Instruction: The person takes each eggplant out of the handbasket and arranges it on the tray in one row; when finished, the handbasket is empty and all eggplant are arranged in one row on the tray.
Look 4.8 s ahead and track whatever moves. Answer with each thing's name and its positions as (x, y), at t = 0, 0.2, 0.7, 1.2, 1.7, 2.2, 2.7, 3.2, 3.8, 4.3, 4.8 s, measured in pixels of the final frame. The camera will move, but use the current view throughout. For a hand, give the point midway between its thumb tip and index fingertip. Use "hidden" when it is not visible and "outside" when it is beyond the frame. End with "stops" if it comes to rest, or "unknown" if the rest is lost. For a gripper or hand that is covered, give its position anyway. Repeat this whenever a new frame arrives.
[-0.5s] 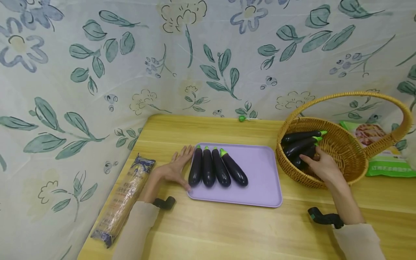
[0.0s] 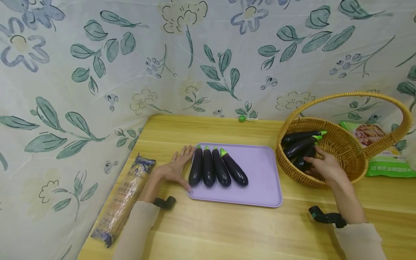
dark purple eggplant: (305, 159) (306, 160) (309, 160) (311, 159) (320, 152) (300, 159) (276, 165) (253, 167) (246, 172) stops
right hand: (317, 150) (319, 150) (320, 152) (323, 151) (330, 146) (311, 153) (284, 157) (255, 162) (249, 168) stops

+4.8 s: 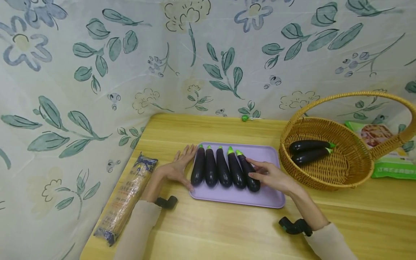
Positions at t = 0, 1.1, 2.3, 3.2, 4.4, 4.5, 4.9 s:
right hand: (251, 167) (321, 151) (315, 145) (315, 145) (317, 150) stops

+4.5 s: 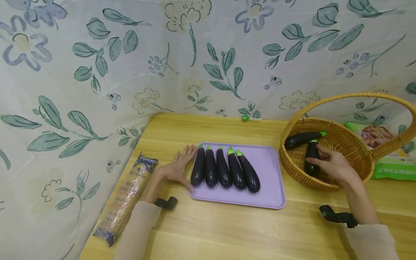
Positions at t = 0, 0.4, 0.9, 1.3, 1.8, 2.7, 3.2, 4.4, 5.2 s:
dark purple eggplant: (312, 158) (314, 157) (300, 166) (270, 170) (263, 173) stops
dark purple eggplant: (303, 138) (303, 138) (303, 138) (303, 138) (303, 138) (303, 138) (303, 139) (301, 142) (308, 168)
right hand: (318, 150) (320, 150) (304, 160) (272, 166) (263, 170) (313, 136) (311, 134) (308, 136) (316, 163)

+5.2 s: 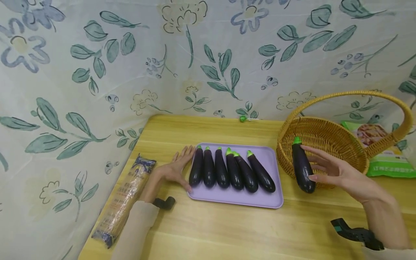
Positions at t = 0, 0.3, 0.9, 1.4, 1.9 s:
dark purple eggplant: (302, 165) (286, 173) (278, 177) (272, 173) (271, 171)
right hand: (312, 162) (289, 170) (276, 173) stops

